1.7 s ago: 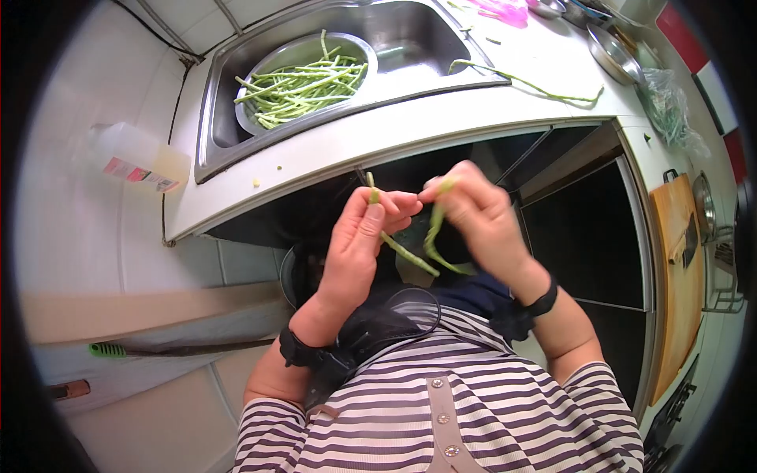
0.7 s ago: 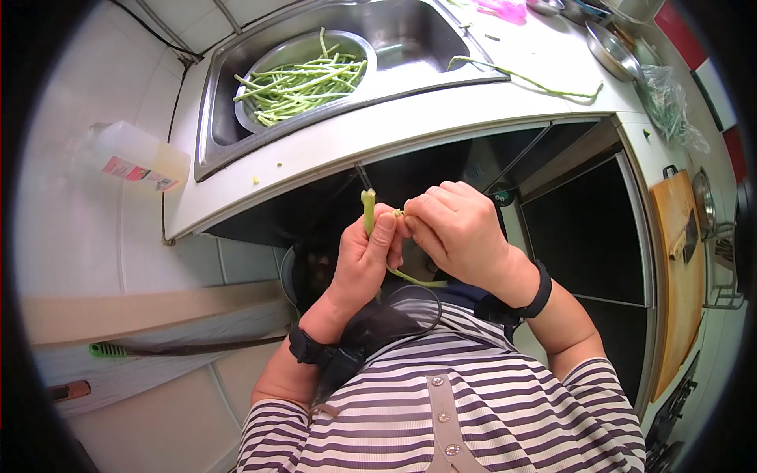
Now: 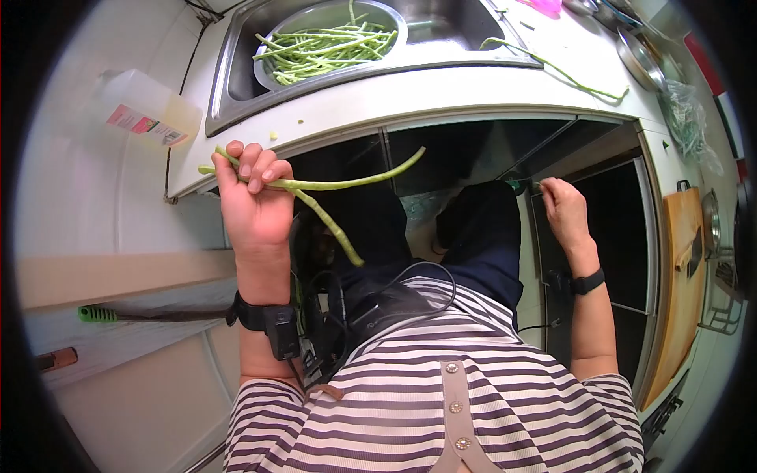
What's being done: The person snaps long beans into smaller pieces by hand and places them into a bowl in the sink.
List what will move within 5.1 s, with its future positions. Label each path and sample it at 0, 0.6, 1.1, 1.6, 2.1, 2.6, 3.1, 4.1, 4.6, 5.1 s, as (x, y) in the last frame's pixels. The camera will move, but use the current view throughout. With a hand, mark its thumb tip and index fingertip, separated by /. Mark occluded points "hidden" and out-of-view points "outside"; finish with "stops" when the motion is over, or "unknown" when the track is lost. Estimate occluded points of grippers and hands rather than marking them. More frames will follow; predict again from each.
long green bean: (305, 187) (350, 173) (363, 200) (352, 197) (354, 198) outside hidden hidden hidden hidden
long thin green bean: (554, 67) (554, 67) (554, 67) (554, 67) (554, 67) (554, 67) (554, 67) (409, 198) (392, 199) (447, 222)
left hand: (217, 151)/(234, 154) (258, 138)/(270, 141) (238, 149)/(282, 163) (217, 146)/(260, 164) (236, 134)/(294, 155) unknown
right hand: (546, 190)/(545, 185) (399, 261)/(372, 243) (437, 216)/(428, 209) (478, 181)/(455, 175) (456, 225)/(450, 208) (502, 191)/(498, 204) (581, 132)/(575, 129) (498, 191)/(510, 180) (499, 204)/(511, 195) (466, 230)/(485, 221)

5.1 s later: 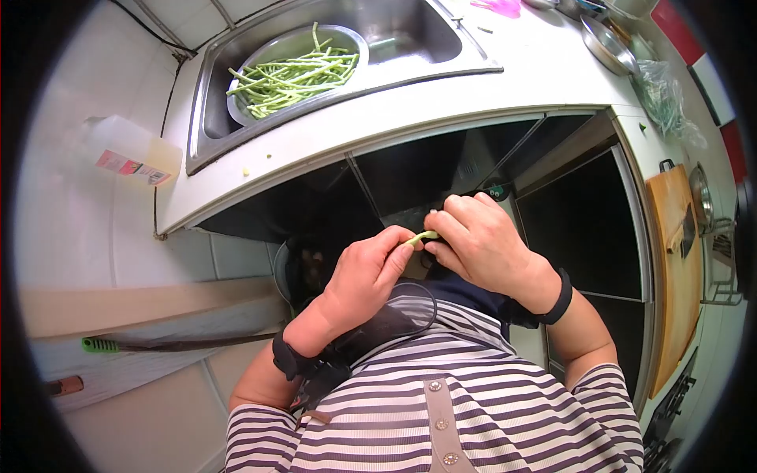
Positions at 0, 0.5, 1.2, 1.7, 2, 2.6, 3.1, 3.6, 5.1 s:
long thin green bean: (416, 239) (411, 242) (334, 222) (362, 207) (355, 216) (373, 234) (360, 232) (369, 234) hidden
left hand: (411, 249)/(414, 243) (412, 248)/(404, 249) (182, 170)/(201, 175) (206, 182)/(231, 194) (305, 169)/(319, 179) (335, 172)/(342, 172) (318, 175)/(328, 176) (291, 209)/(327, 220) (183, 214)/(196, 204)
right hand: (431, 245)/(448, 235) (420, 238)/(424, 239) (398, 255)/(403, 251) (436, 187)/(437, 209) (460, 174)/(452, 195) (419, 252)/(422, 250) (431, 247)/(433, 248) (467, 188)/(464, 197) (297, 258)/(300, 221)

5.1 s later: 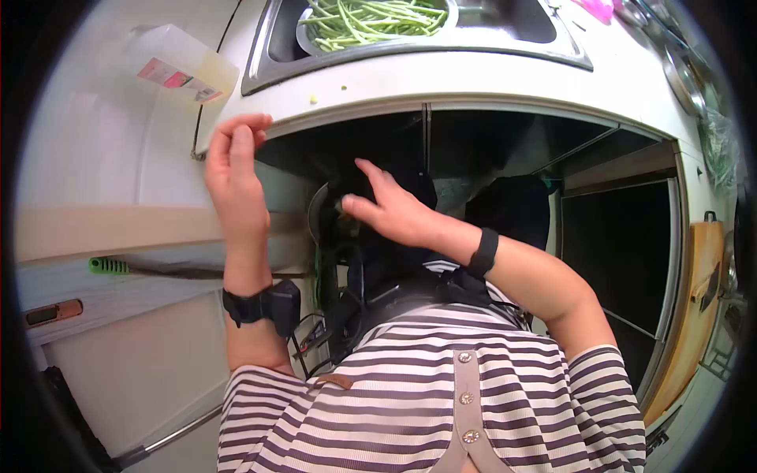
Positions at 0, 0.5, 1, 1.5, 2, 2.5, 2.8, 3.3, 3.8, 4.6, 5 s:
short green bean piece: hidden (561, 12) (558, 35) (527, 171) (484, 177) (420, 163) (411, 148) (439, 144) (410, 63) hidden hidden
left hand: (238, 128)/(255, 121) (364, 161)/(373, 168) (407, 160)/(413, 166) (505, 177)/(517, 160) (467, 182)/(467, 174) (377, 46)/(408, 74) (369, 52)/(402, 72) (389, 79)/(432, 114) (346, 12)/(383, 60) (455, 92)/(439, 59) (464, 99)/(439, 60)
right hand: (351, 200)/(360, 163) (558, 19)/(555, 0) (575, 42)/(577, 38) (521, 179)/(529, 163) (483, 188)/(492, 180) (488, 137)/(468, 141) (452, 177)/(421, 199) (449, 178)/(437, 193) (501, 152)/(502, 171) (589, 13)/(587, 3) (574, 7)/(570, 6)

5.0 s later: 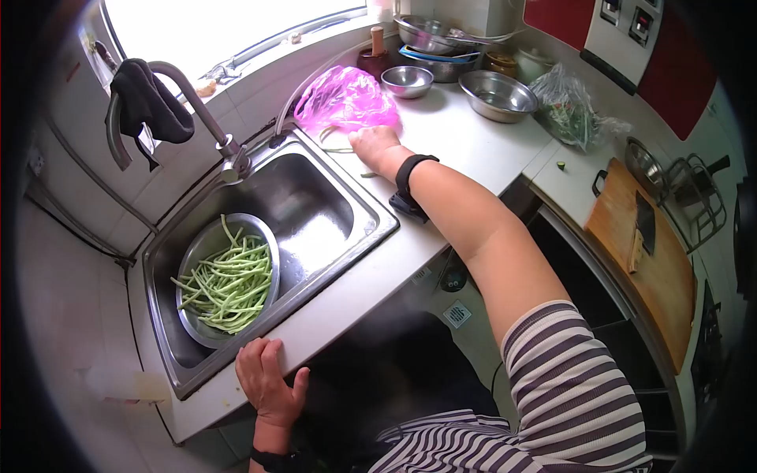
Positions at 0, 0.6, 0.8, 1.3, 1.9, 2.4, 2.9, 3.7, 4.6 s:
pale curved green bean: (338, 149) (368, 358) (326, 448) (359, 445) outside (296, 458) (280, 468) outside outside
left hand: (311, 367)/(277, 343) (307, 394)/(282, 372) (383, 425)/(368, 396) (380, 428)/(375, 423) (261, 430)/(282, 439) (202, 435)/(207, 441) (196, 465)/(200, 472) outside unknown
right hand: (359, 144)/(357, 143) (385, 298)/(383, 288) (375, 420)/(368, 411) (387, 420)/(390, 419) (370, 400)/(354, 407) (364, 436)/(369, 437) (348, 428)/(353, 424) (314, 402)/(321, 409) (335, 435)/(331, 426)

